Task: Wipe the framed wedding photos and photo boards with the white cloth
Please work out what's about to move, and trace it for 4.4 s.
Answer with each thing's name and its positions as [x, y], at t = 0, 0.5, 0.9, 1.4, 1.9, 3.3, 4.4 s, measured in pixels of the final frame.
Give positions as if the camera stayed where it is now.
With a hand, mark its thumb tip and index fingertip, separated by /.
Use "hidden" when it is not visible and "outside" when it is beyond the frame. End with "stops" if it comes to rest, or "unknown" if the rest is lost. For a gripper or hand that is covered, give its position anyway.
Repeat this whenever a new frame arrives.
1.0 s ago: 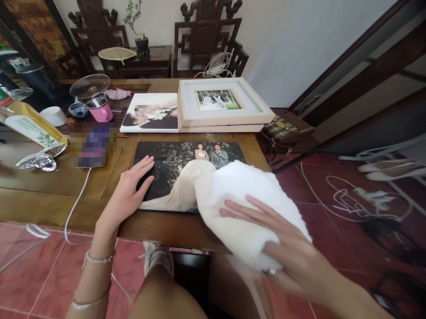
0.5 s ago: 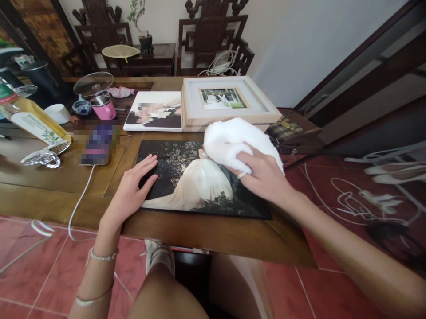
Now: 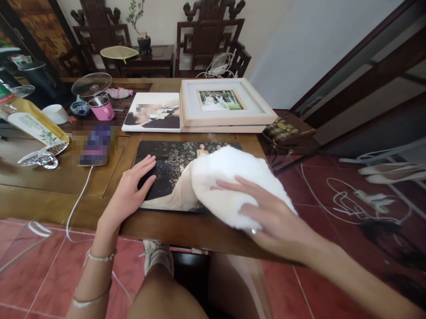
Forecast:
white fluffy cloth: [238, 186] [226, 153] [219, 195] [212, 172] [209, 151] [193, 208] [192, 159]
left hand: [157, 176]/[161, 162] [157, 175]/[160, 162] [158, 175]/[162, 162] [155, 175]/[159, 159] [154, 175]/[156, 158] [149, 173]/[155, 160] [150, 173]/[156, 159]
right hand: [249, 220]/[235, 223] [223, 176]/[208, 172] [230, 228]/[209, 231] [210, 205]/[190, 198] [207, 173]/[190, 167] [198, 247]/[179, 247] [194, 187]/[175, 178]

